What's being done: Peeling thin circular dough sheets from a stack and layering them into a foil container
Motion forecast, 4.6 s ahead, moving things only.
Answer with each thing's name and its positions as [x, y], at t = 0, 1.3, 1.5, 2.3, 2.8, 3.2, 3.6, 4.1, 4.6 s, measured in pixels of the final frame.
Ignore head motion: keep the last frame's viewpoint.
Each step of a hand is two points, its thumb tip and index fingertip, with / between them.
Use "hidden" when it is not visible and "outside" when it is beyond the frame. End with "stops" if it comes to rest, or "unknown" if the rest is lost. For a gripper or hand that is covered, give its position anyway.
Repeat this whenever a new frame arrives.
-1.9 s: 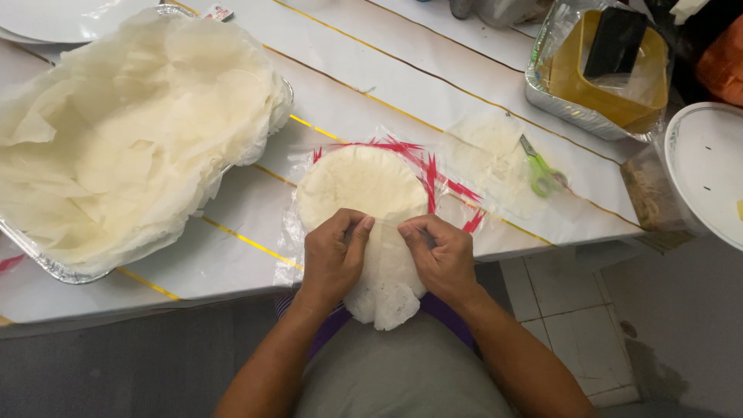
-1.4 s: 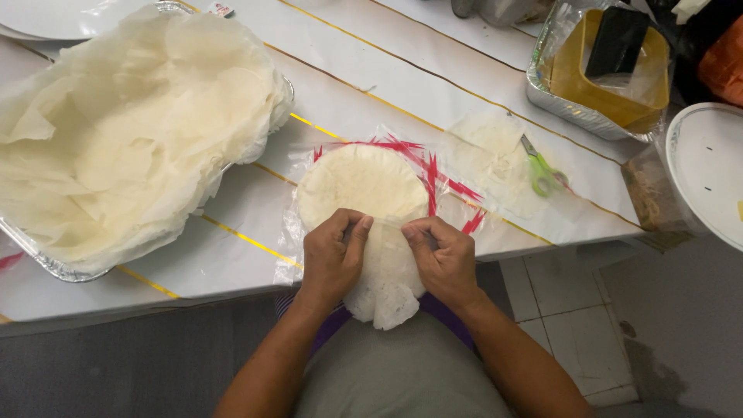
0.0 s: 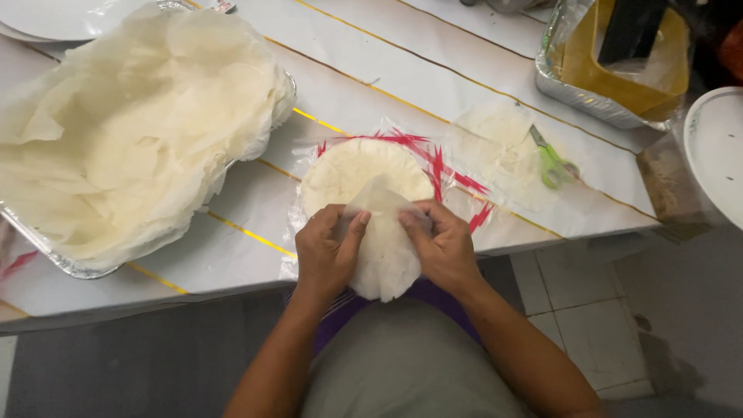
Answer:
thin round dough sheets stuck together: [383, 238] [365, 205] [354, 203] [349, 201] [346, 200] [342, 197] [349, 206] [359, 197] [355, 201]
left hand: [366, 211]/[359, 217] [326, 189]/[324, 193] [315, 190]/[315, 195] [302, 189]/[302, 194] [295, 186]/[295, 192] [299, 187]/[298, 190] [316, 195]/[317, 199] [315, 190]/[317, 196] [303, 192]/[306, 198]
right hand: [402, 216]/[398, 215] [390, 199]/[387, 203] [378, 195]/[373, 200] [380, 194]/[381, 210] [381, 194]/[381, 207] [363, 203]/[369, 191] [373, 194]/[372, 197] [384, 187]/[382, 193] [383, 192]/[382, 200]

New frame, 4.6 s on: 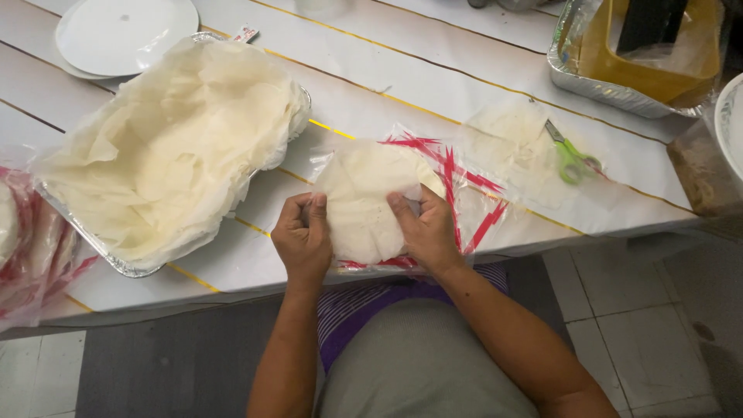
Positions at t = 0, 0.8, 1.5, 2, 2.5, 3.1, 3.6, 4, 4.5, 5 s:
left hand: [317, 195]/[320, 201] [315, 195]/[315, 201] [312, 194]/[313, 201] [309, 194]/[311, 201] [308, 193]/[308, 200] stops

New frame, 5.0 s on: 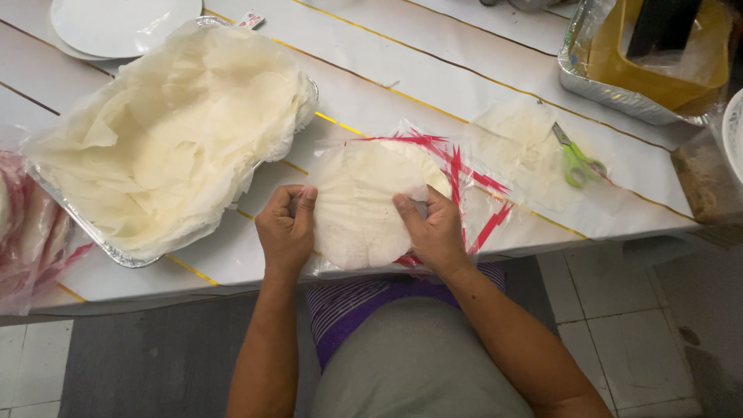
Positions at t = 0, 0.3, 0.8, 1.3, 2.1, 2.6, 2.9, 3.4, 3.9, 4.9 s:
thin round dough sheets stuck together: [362, 206] [363, 206] [361, 211] [381, 225] [389, 238] [399, 232] [399, 232] [398, 240] [402, 262] [405, 270]
left hand: [310, 188]/[309, 195] [310, 187]/[310, 196] [310, 193]/[311, 198] [347, 205]/[347, 213] [344, 197]/[345, 205] [347, 197]/[349, 211] [345, 198]/[347, 211] [378, 213]/[372, 222] [374, 213]/[375, 225] [384, 219]/[385, 225]
right hand: [401, 197]/[398, 205] [401, 199]/[398, 206] [395, 207]/[395, 211] [410, 204]/[395, 196] [409, 203]/[408, 211] [430, 195]/[432, 208] [435, 194]/[434, 209] [423, 209]/[423, 209] [426, 201]/[423, 207] [423, 218]/[418, 222]

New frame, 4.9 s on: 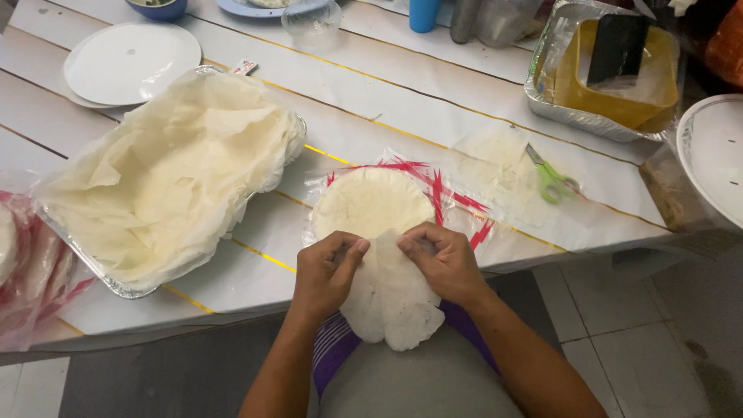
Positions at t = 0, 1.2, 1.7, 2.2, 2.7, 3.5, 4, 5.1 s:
thin round dough sheets stuck together: [387, 289] [382, 288] [379, 285] [377, 282] [376, 280] [343, 254] [347, 251] [357, 232]
left hand: [365, 242]/[366, 247] [350, 231]/[354, 241] [342, 230]/[347, 242] [335, 228]/[340, 239] [332, 226]/[337, 237] [309, 224]/[292, 211] [340, 225]/[328, 203] [333, 202]/[327, 210]
right hand: [401, 239]/[396, 243] [406, 229]/[403, 238] [407, 228]/[405, 238] [408, 225]/[406, 236] [409, 225]/[407, 235] [371, 230]/[366, 221] [352, 236]/[346, 214] [377, 202]/[392, 182]

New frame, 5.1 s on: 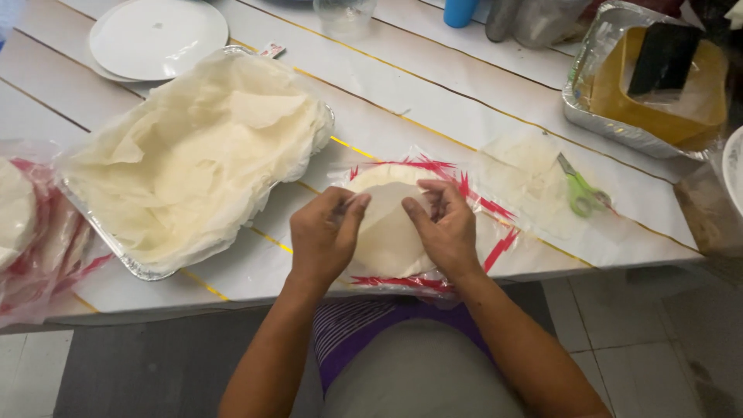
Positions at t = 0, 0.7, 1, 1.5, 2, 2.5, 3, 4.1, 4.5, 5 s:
thin round dough sheets stuck together: [387, 230] [377, 232] [378, 237] [375, 241] [371, 240] [373, 239] [380, 248] [375, 244] [374, 247] [383, 262]
left hand: [368, 198]/[360, 206] [363, 205]/[352, 204] [363, 202]/[354, 213] [346, 197]/[343, 215] [331, 195]/[332, 215] [338, 197]/[337, 214] [353, 210]/[349, 221] [327, 203]/[331, 221] [327, 208]/[331, 224] [358, 227]/[354, 229]
right hand: [409, 201]/[425, 181] [387, 197]/[388, 197] [391, 201]/[392, 210] [396, 203]/[400, 212] [404, 204]/[404, 215] [411, 209]/[411, 219] [402, 206]/[403, 217] [414, 210]/[414, 223] [415, 215]/[416, 227] [402, 212]/[399, 217]

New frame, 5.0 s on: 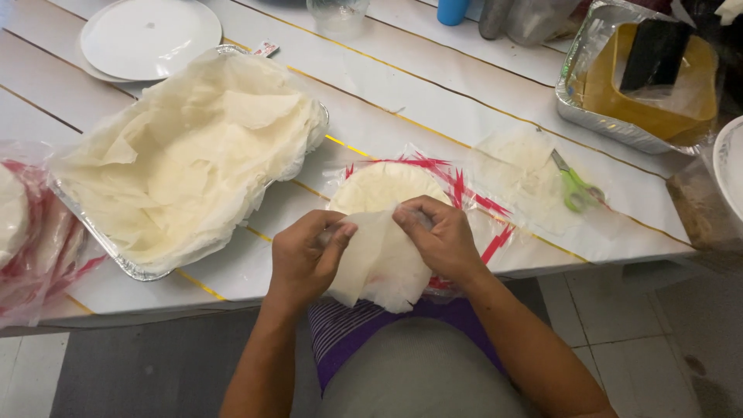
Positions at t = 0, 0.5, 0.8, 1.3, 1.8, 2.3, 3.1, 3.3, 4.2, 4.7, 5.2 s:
thin round dough sheets stuck together: [378, 259] [374, 252] [370, 248] [368, 243] [367, 240] [368, 239] [371, 240] [371, 240] [373, 245] [378, 249] [384, 251]
left hand: [353, 224]/[348, 227] [334, 212]/[334, 224] [326, 208]/[326, 224] [312, 207]/[315, 223] [300, 205]/[304, 222] [298, 206]/[302, 224] [296, 205]/[301, 222] [296, 205]/[301, 223] [302, 208]/[307, 220] [343, 208]/[334, 211] [341, 202]/[336, 215]
right hand: [397, 209]/[394, 214] [401, 210]/[402, 217] [408, 209]/[409, 221] [415, 209]/[415, 220] [419, 209]/[419, 220] [424, 209]/[423, 221] [429, 211]/[429, 222] [429, 212]/[431, 222] [433, 216]/[434, 224] [428, 224]/[427, 227] [429, 220]/[434, 227]

